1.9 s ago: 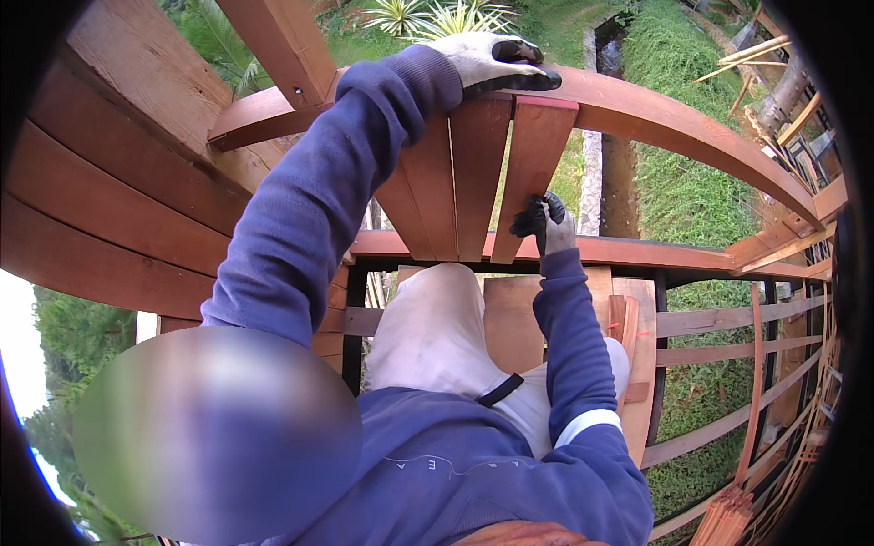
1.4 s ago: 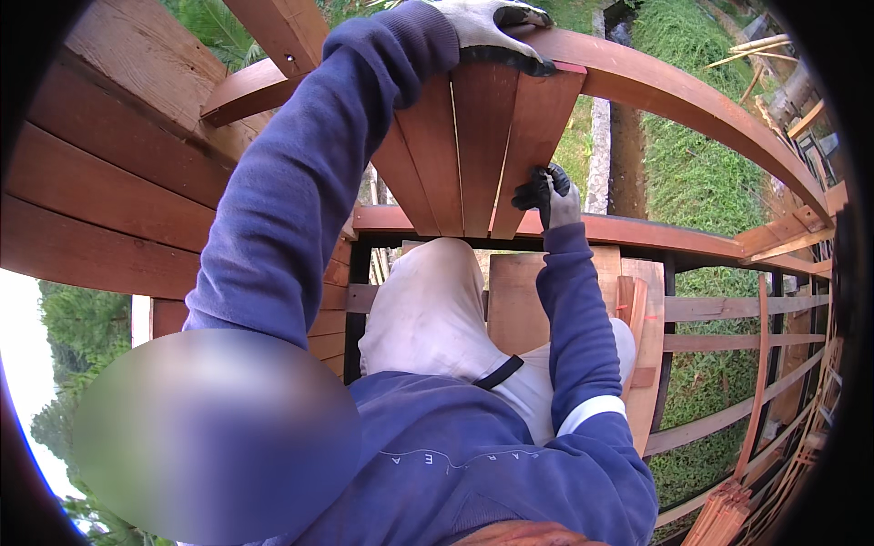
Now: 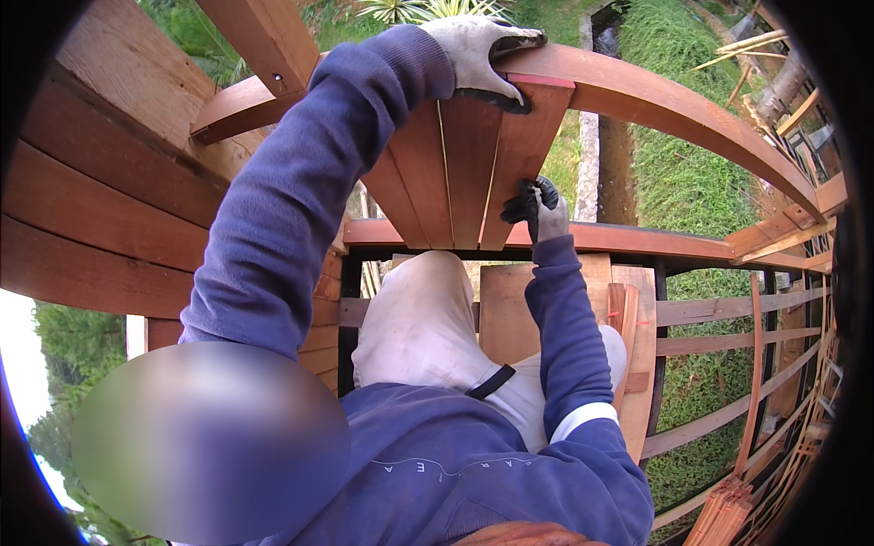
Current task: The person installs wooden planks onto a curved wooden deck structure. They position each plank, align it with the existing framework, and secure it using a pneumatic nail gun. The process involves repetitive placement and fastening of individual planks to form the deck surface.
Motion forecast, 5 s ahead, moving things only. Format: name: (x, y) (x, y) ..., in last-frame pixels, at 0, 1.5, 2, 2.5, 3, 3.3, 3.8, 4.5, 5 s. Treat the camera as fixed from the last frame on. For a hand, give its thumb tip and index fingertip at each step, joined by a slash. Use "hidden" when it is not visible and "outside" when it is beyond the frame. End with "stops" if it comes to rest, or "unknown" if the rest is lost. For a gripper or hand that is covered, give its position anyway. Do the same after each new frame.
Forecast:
left hand: (518, 105)/(537, 33) (502, 105)/(543, 35) (509, 103)/(543, 34) (516, 109)/(533, 31) (516, 111)/(530, 32) (513, 106)/(533, 30) (513, 104)/(532, 30) (518, 104)/(522, 28) (468, 66)/(500, 21)
right hand: (529, 185)/(519, 181) (526, 194)/(529, 181) (520, 196)/(524, 186) (524, 194)/(529, 181) (525, 193)/(526, 180) (522, 197)/(526, 185) (526, 194)/(523, 184) (528, 193)/(536, 176) (607, 341)/(635, 329)

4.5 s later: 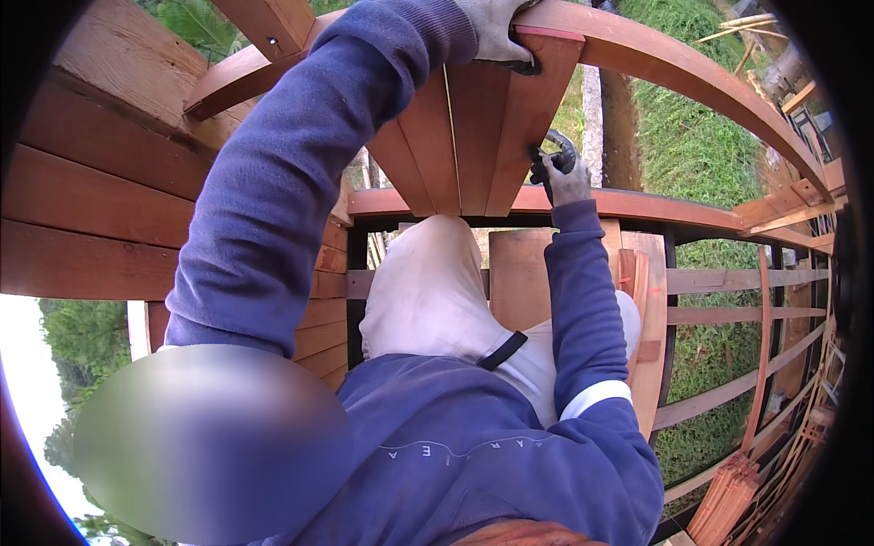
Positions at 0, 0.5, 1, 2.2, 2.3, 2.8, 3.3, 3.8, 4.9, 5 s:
reddish wooden plank: (527, 120) (520, 132) (508, 137) (519, 147) (542, 149) (527, 126) (530, 124) (529, 126) (520, 108) (520, 107)
pneumatic nail gun: hidden (631, 481) (565, 482) (670, 502) (688, 491) (649, 228) (620, 157) (658, 191) (622, 230) (610, 229)
left hand: (529, 60)/outside (474, 25)/outside (460, 16)/outside (462, 41)/outside (507, 62)/outside (525, 60)/outside (527, 62)/outside (518, 60)/outside (540, 125)/(534, 124) (541, 125)/(533, 125)
right hand: (538, 156)/(545, 139) (623, 307)/(651, 296) (551, 480)/(551, 494) (643, 495)/(653, 492) (650, 484)/(664, 478) (602, 259)/(640, 220) (561, 211)/(605, 183) (609, 217)/(648, 209) (593, 239)/(605, 230) (585, 240)/(600, 231)

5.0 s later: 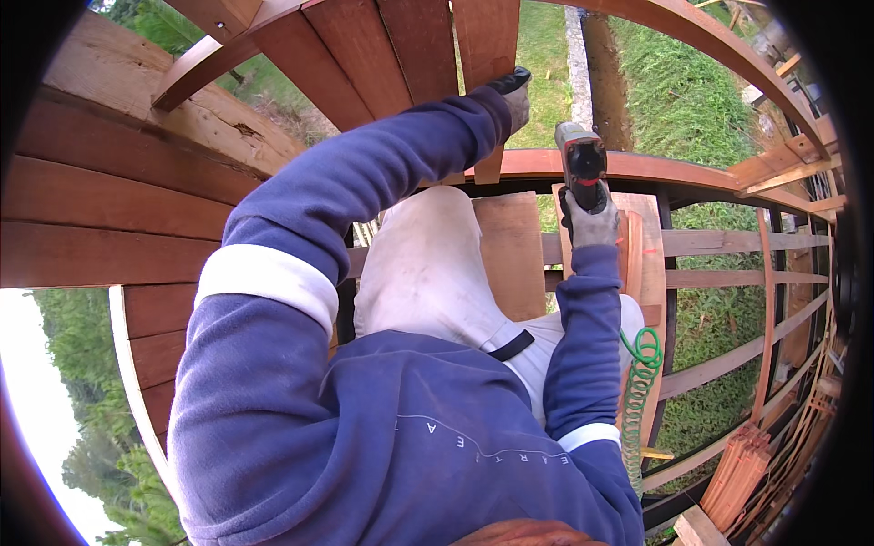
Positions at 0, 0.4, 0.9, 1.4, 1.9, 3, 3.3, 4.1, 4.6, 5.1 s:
reddish wooden plank: (488, 66) (487, 66) (487, 64) (494, 62) (507, 58) stops
pneumatic nail gun: (582, 164) (600, 171) (655, 173) (515, 228) (504, 224) (498, 206) stops
left hand: (512, 82)/(502, 82) (512, 95)/(495, 91) (509, 110)/(490, 105) (506, 109)/(490, 103) (508, 114)/(506, 106) (510, 113)/(504, 104) (514, 112)/(506, 104) (510, 116)/(504, 106) stops
right hand: (566, 192)/(583, 183) (583, 196)/(598, 186) (635, 213)/(658, 189) (522, 246)/(510, 221) (502, 242)/(492, 227) (497, 224)/(492, 218) (500, 223)/(499, 218) (511, 220)/(505, 205) stops

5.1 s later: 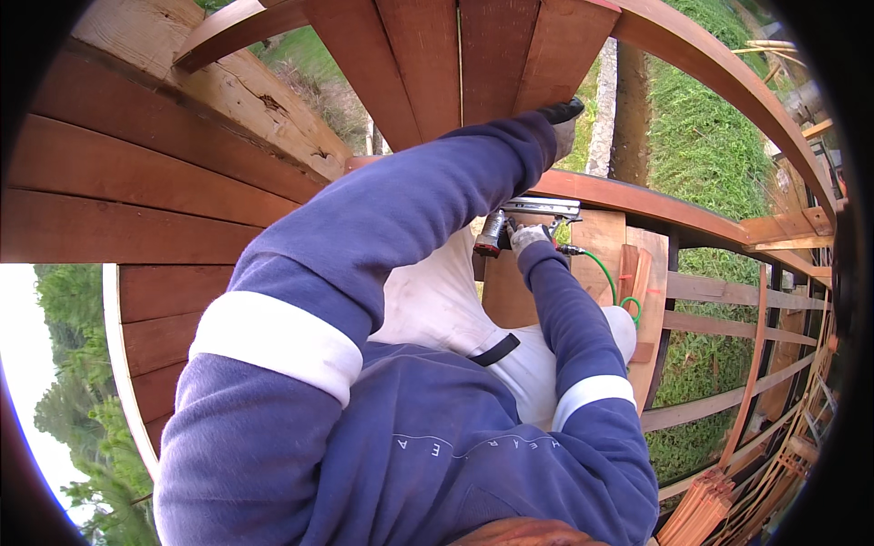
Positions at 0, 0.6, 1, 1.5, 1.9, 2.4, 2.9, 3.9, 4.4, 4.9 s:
reddish wooden plank: (554, 76) (551, 82) (557, 85) (523, 110) stops
reddish wooden plank: (642, 284) (642, 284) (642, 284) (642, 284) (642, 284) (642, 284) (642, 284) (660, 361) (682, 390) (778, 489)
pneumatic nail gun: (519, 221) (512, 219) (514, 219) (604, 252) (639, 405) (549, 472) (531, 468) (539, 479) (539, 479) hidden
left hand: (547, 138)/(539, 127) (550, 133)/(541, 124) (552, 141)/(543, 129) (615, 147)/(629, 116) outside outside outside outside outside outside
right hand: (520, 236)/(517, 223) (512, 235)/(509, 223) (511, 237)/(510, 226) (596, 266)/(603, 241) (613, 415)/(637, 423) (536, 454)/(537, 474) (516, 452)/(514, 471) (595, 401)/(604, 397) (598, 428)/(605, 425) (693, 449)/(707, 448)

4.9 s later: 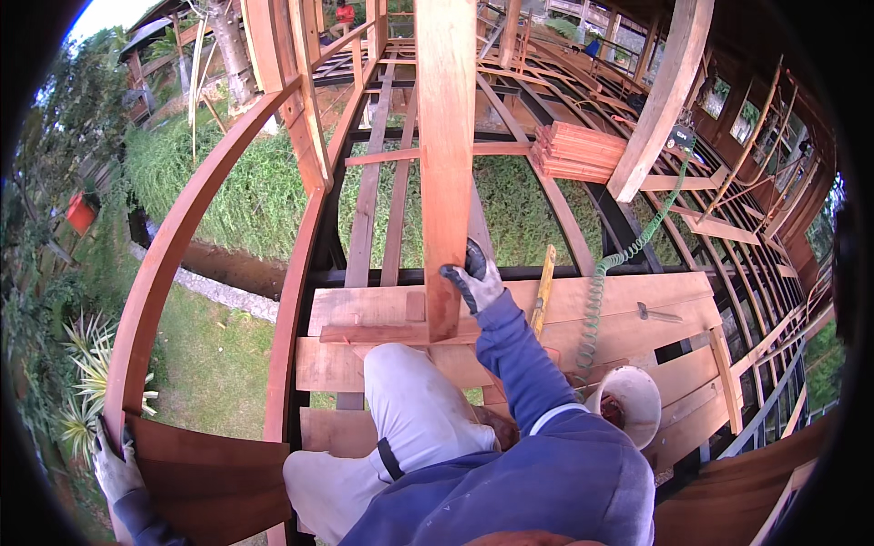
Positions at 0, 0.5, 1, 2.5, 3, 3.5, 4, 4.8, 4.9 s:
reddish wooden plank: (445, 150) (363, 161) (207, 353) (201, 395) (201, 398) (199, 395) (201, 397) (200, 414) (201, 410)
left hand: (123, 436)/(95, 418) (131, 440)/(97, 420) (105, 410)/(103, 395) (136, 412)/(105, 381) (142, 410)/(107, 379) (139, 411)/(104, 381) (140, 410)/(103, 379) (141, 425)/(100, 392) (138, 423)/(101, 388)
right hand: (449, 269)/(451, 248) (338, 260)/(346, 226) (241, 388)/(236, 380) (221, 416)/(215, 412) (224, 415)/(215, 409) (224, 416)/(215, 408) (228, 413)/(215, 404) stops

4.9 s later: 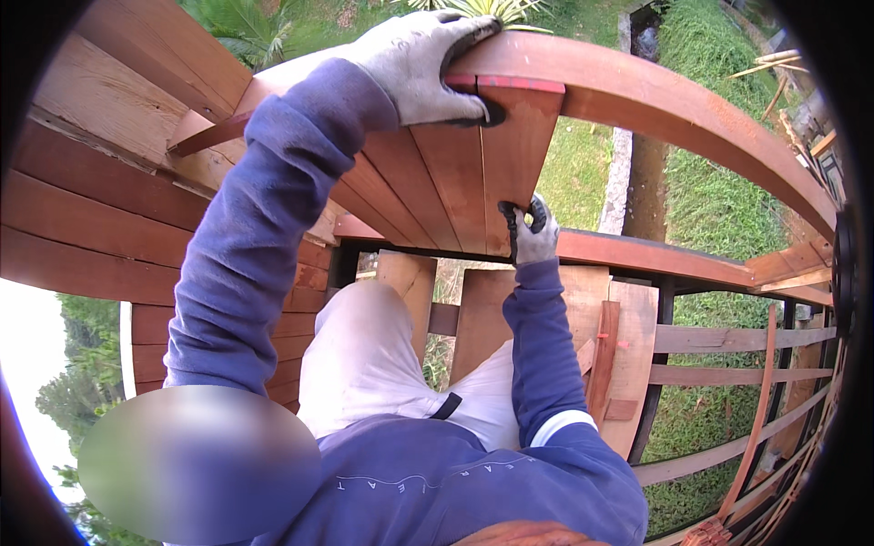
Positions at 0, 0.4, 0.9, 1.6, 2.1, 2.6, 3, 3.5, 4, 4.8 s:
reddish wooden plank: (513, 164) (514, 164) (518, 164) (524, 164) (521, 166) (520, 163) (509, 164) (508, 173) (503, 185) (518, 189)
pneumatic nail gun: hidden hidden hidden hidden hidden hidden hidden hidden (508, 520) (487, 515)
left hand: (466, 96)/(492, 18) (477, 110)/(485, 17) (482, 103)/(486, 17) (488, 105)/(492, 19) (492, 102)/(495, 16) (498, 105)/(494, 17) (488, 103)/(498, 15) (498, 108)/(495, 16) (447, 52)/(480, 7) (478, 85)/(495, 13)
right hand: (513, 209)/(524, 193) (515, 213)/(525, 195) (518, 213)/(527, 197) (521, 212)/(528, 197) (521, 209)/(530, 194) (517, 207)/(535, 188) (519, 213)/(546, 197) (610, 365)/(628, 352) (537, 484)/(543, 493) (503, 494)/(506, 504)

